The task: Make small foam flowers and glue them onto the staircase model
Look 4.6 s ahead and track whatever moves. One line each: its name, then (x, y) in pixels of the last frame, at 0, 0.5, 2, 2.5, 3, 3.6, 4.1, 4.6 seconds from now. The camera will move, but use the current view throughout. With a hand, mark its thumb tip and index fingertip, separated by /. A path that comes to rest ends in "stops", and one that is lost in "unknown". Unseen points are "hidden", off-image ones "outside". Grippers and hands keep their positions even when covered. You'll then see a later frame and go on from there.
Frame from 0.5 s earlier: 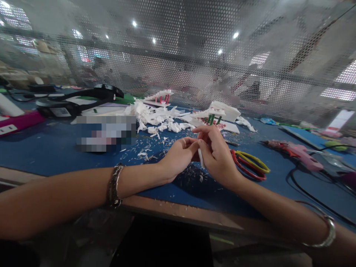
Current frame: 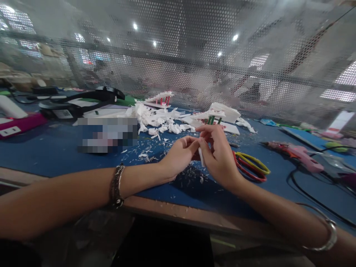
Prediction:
white foam sheet piece: (201, 156) (201, 157) (195, 154) (200, 164) (201, 161) (204, 148) (203, 145) (201, 137)
left hand: (203, 140)/(202, 145) (204, 141)/(202, 147) (203, 137)/(198, 142) (208, 145)/(201, 150) (209, 144)/(201, 148) (207, 146)/(204, 140) (202, 141)/(202, 138) (203, 145)/(206, 128)
right hand: (204, 140)/(196, 132) (203, 142)/(196, 133) (203, 145)/(205, 135) (202, 148)/(203, 145) (204, 149)/(200, 142) (210, 145)/(208, 142) (209, 137)/(210, 141) (203, 141)/(208, 143)

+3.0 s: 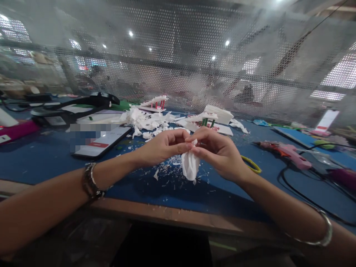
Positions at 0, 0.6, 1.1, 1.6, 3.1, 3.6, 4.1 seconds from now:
white foam sheet piece: (190, 162) (192, 150) (192, 147) (189, 139) (187, 143) (181, 131) (185, 135)
pink hot glue gun: (285, 151) (285, 151) (285, 151) (285, 151) hidden (242, 109) (230, 112)
left hand: (197, 146)/(190, 150) (195, 148)/(192, 142) (191, 144)/(191, 140) (192, 147)/(194, 130) (188, 138)/(185, 135) (180, 136)/(177, 132) (183, 141)/(181, 135)
right hand: (193, 150)/(189, 144) (198, 146)/(196, 144) (197, 139)/(198, 143) (192, 143)/(196, 145) unknown

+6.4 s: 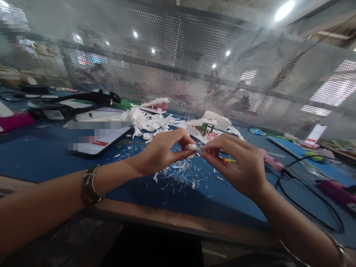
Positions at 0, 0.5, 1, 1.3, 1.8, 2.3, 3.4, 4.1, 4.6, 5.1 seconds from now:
white foam sheet piece: (192, 148) (193, 150) (193, 150) (195, 157) (194, 163) (192, 159) (196, 153) (195, 154) (196, 153) (196, 149)
left hand: (193, 152)/(190, 147) (195, 153)/(193, 149) (196, 155)/(193, 151) (198, 157)/(197, 152) (193, 167)/(214, 146) (194, 167)/(212, 139) (197, 154)/(195, 170) (197, 156)/(195, 164) (194, 156)/(195, 163) (189, 148)/(184, 157)
right hand: (202, 154)/(203, 155) (205, 155)/(205, 155) (206, 153)/(203, 157) (206, 154)/(205, 157) (200, 163)/(202, 164) (199, 159)/(202, 162) (206, 150)/(199, 141) (198, 153)/(195, 149) (199, 155)/(195, 148) (201, 154)/(199, 148)

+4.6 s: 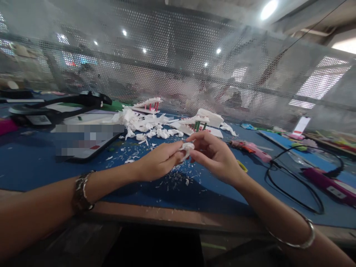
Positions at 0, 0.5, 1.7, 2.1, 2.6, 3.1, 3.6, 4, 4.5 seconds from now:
white foam sheet piece: (187, 150) (187, 146) (154, 122) (160, 124) (160, 123) (163, 125) (170, 128) (177, 134) (178, 136)
red and yellow scissors: (242, 166) (242, 166) (242, 166) (229, 165) (216, 152) (206, 144) (206, 153) (203, 157) (204, 160)
left hand: (186, 153)/(187, 160) (181, 146)/(176, 155) (158, 132)/(154, 131) (163, 135)/(161, 136) (165, 135)/(162, 136) (170, 136)/(165, 135) (174, 138)/(171, 138) (177, 144)/(177, 148) (178, 145)/(181, 152)
right hand: (189, 152)/(186, 145) (191, 151)/(190, 145) (219, 124)/(214, 128) (224, 160)/(231, 161) (219, 156)/(220, 156) (199, 142)/(203, 149) (190, 163)/(196, 153) (184, 162)/(196, 155) (184, 160)/(198, 158)

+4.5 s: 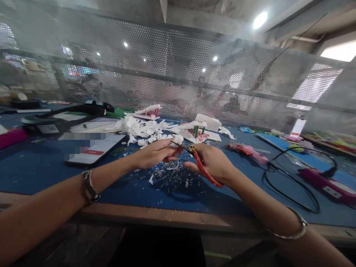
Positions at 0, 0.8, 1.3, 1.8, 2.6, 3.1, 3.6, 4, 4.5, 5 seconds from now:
white foam sheet piece: (177, 141) (177, 141) (178, 147) (178, 153) (172, 152) (163, 154) (161, 159) (161, 160) (166, 161) (166, 157)
red and yellow scissors: (201, 162) (203, 164) (200, 166) (203, 169) (206, 157) (202, 152) stops
left hand: (177, 149)/(180, 156) (175, 149)/(178, 154) (178, 156)/(174, 162) (179, 161)/(174, 165) (173, 157)/(166, 161) (160, 158)/(155, 161) (156, 161)/(155, 160) (156, 160)/(154, 159) (160, 165)/(160, 159) (160, 160)/(160, 154)
right hand: (183, 163)/(196, 161) (183, 156)/(201, 167) (178, 162)/(196, 166) (179, 164)/(200, 173) (191, 155)/(205, 164) (171, 128)/(169, 129) (162, 130)/(162, 127) (178, 155)/(172, 154) (167, 128)/(167, 126) (165, 126)/(164, 124)

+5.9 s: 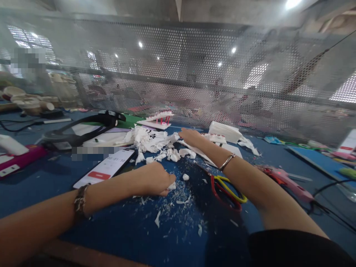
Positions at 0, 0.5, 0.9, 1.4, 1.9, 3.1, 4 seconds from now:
white foam sheet piece: (172, 186) (172, 184) (170, 184) (172, 165) (167, 168) (169, 178) (167, 177)
small white foam bud: (186, 177) (186, 177) (188, 180) (190, 182) stops
left hand: (165, 189)/(166, 182) (165, 185)/(165, 182) (164, 186)/(164, 181) (165, 167)/(166, 165) (157, 164)/(160, 167) (162, 178)/(162, 177) (161, 181)/(160, 178)

